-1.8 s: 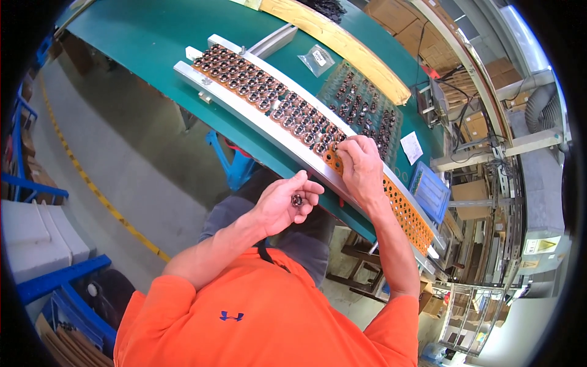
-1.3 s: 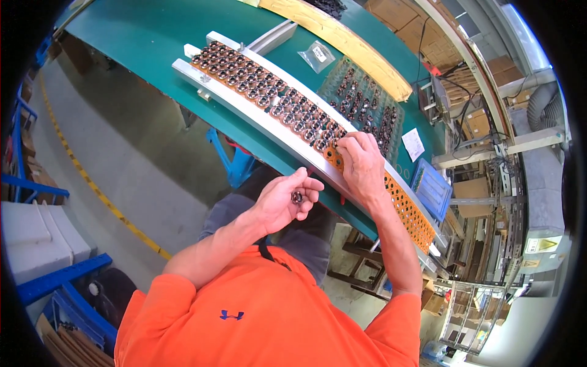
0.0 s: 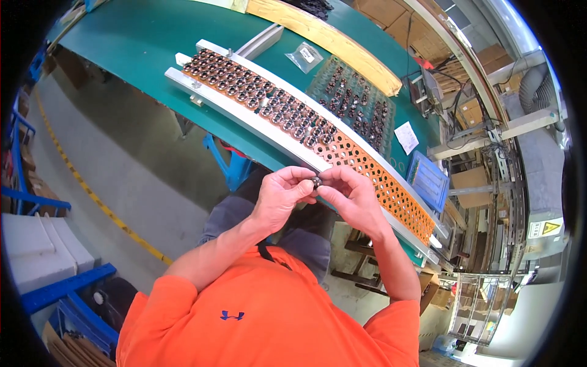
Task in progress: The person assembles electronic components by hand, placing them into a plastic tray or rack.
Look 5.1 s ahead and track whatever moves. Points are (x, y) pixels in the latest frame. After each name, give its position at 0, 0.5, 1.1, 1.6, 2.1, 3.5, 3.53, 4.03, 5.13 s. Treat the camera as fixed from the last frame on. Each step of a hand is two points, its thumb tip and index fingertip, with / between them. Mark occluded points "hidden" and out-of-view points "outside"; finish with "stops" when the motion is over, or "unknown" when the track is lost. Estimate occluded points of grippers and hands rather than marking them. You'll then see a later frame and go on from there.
small black and copper coil component: (316, 183) (318, 181) (322, 149) (316, 150) hidden hidden hidden hidden hidden
left hand: (310, 183)/(313, 176) (313, 183)/(318, 170) (304, 180)/(305, 172) (301, 182)/(302, 173) (280, 170)/(282, 164) (271, 162)/(272, 161) (275, 162)/(277, 161) (283, 163)/(282, 159) (335, 87)/(332, 63)
right hand: (321, 189)/(321, 180) (326, 181)/(323, 183) (328, 153)/(329, 149) (326, 155)/(326, 152) (360, 135)/(361, 127) (370, 115)/(371, 117) (372, 118)/(373, 120) (374, 117)/(377, 119) (357, 132)/(367, 126)

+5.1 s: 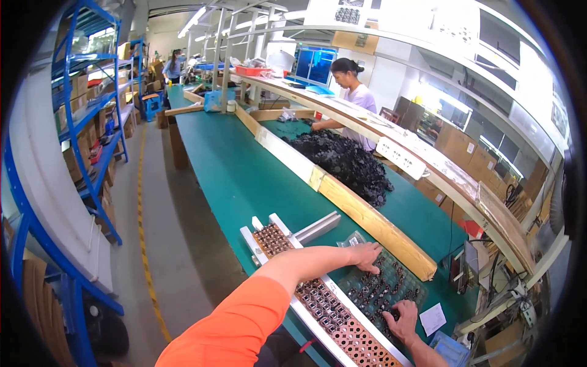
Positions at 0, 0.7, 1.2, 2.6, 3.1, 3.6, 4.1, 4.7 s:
left hand: (376, 273)/(380, 249) (378, 280)/(383, 263) (380, 288)/(378, 275) (384, 274)/(381, 269) (384, 275)/(381, 268) (384, 278)/(381, 270) stops

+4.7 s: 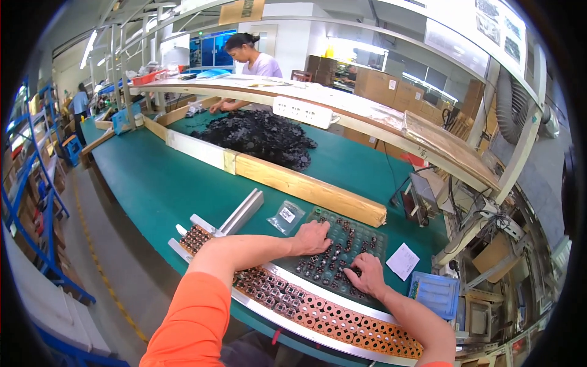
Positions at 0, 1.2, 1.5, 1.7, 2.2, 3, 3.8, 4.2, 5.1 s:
handful of small coil components: hidden hidden hidden (316, 227) (263, 263) (259, 330) (301, 355) (290, 360) outside
left hand: (329, 239)/(323, 229) (324, 245)/(319, 236) (324, 245)/(320, 237) (323, 234)/(315, 229) (261, 239)/(268, 248) (249, 304)/(270, 315) (295, 328)/(322, 339) (293, 343)/(302, 347) (300, 347)/(313, 357)
right hand: (347, 272)/(354, 269) (346, 272)/(354, 270) (346, 270)/(355, 269) (344, 271)/(354, 269) (348, 265)/(357, 262) (349, 269)/(359, 268) (302, 330)/(317, 324) (276, 363)/(288, 358) (306, 360)/(318, 352)

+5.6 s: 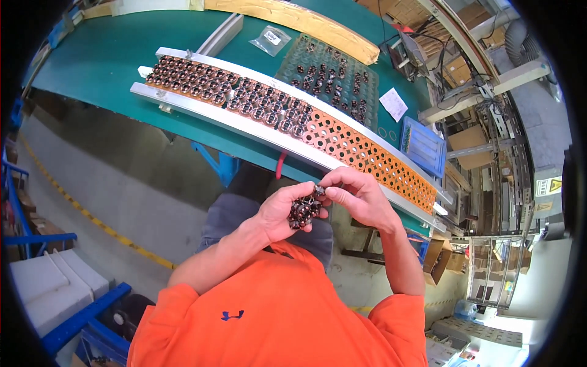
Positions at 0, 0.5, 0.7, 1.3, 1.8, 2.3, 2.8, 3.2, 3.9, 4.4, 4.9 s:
handful of small coil components: (303, 211) (301, 208) (304, 211) (303, 211) (294, 202) (294, 202) (297, 201) (297, 201) (295, 202) (299, 216) (302, 205)
small black and copper coil component: (319, 191) (318, 186) (319, 190) (316, 184) (325, 111) (317, 115) stops
left hand: (307, 182)/(322, 195) (303, 178)/(319, 189) (306, 179)/(323, 191) (310, 183)/(319, 189) (293, 172)/(308, 183) (292, 171)/(308, 182) (291, 168)/(312, 180) (286, 167)/(309, 176) (292, 168)/(308, 179) (316, 188)/(319, 201) (300, 168)/(319, 190)
right hand: (328, 192)/(323, 188) (324, 192)/(323, 183) (326, 193)/(323, 184) (324, 187)/(325, 183) (333, 116)/(332, 112) (328, 117)/(326, 115) (331, 129)/(329, 122) (302, 195)/(299, 179) (317, 181)/(314, 161) (321, 201)/(305, 175) (318, 186)/(317, 185)

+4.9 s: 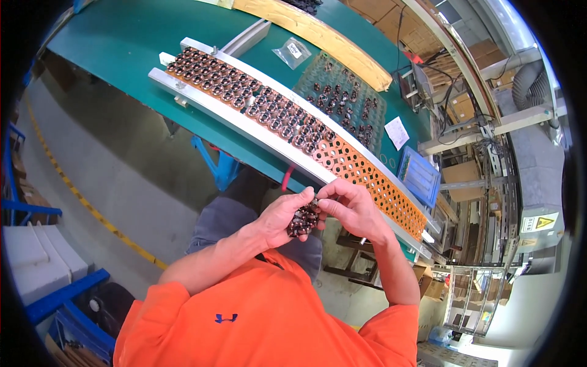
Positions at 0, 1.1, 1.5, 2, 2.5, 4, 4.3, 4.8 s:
small black and copper coil component: (316, 199) (325, 146) (325, 146) (325, 146) (325, 146) hidden hidden hidden
small black and copper coil component: hidden hidden hidden hidden (318, 200) (322, 156) stops
left hand: (306, 184)/(321, 207) (294, 179)/(311, 198) (295, 177)/(314, 197) (291, 178)/(310, 189) (305, 184)/(312, 198) (294, 181)/(310, 196) stops
right hand: (322, 203)/(320, 203) (332, 151)/(333, 148) (335, 160)/(335, 154) (297, 223)/(298, 204) (317, 209)/(325, 196) (328, 159)/(330, 156) (326, 159)/(328, 156) (335, 176)/(338, 166)

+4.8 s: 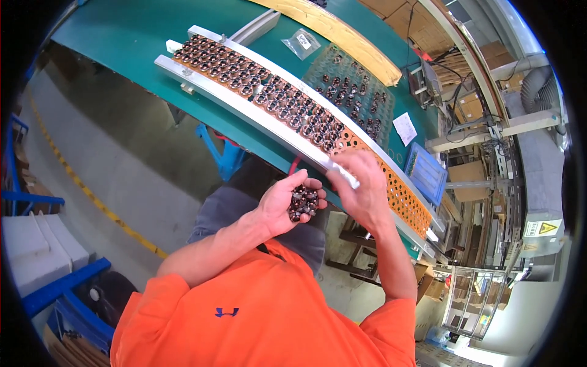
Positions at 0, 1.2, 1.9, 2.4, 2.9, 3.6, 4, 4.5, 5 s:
small black and copper coil component: hidden (329, 198) (321, 189) (352, 154) (348, 133) stops
small black and copper coil component: hidden hidden hidden hidden hidden hidden (313, 197) (329, 192) (325, 192)
left hand: (300, 170)/(317, 184) (317, 189)/(326, 199) (312, 180)/(318, 184) (308, 180)/(315, 187) (310, 183)/(316, 190) (310, 178)/(319, 190) (307, 171)/(321, 190) (317, 182)/(328, 197) (318, 186)/(324, 192)
right hand: (341, 167)/(345, 156) (323, 210)/(338, 196) (327, 192)/(325, 188) (357, 160)/(359, 157) (353, 137)/(355, 133) (351, 142)/(353, 137) (320, 206)/(318, 191) (327, 204)/(332, 193) (331, 197)/(330, 195)

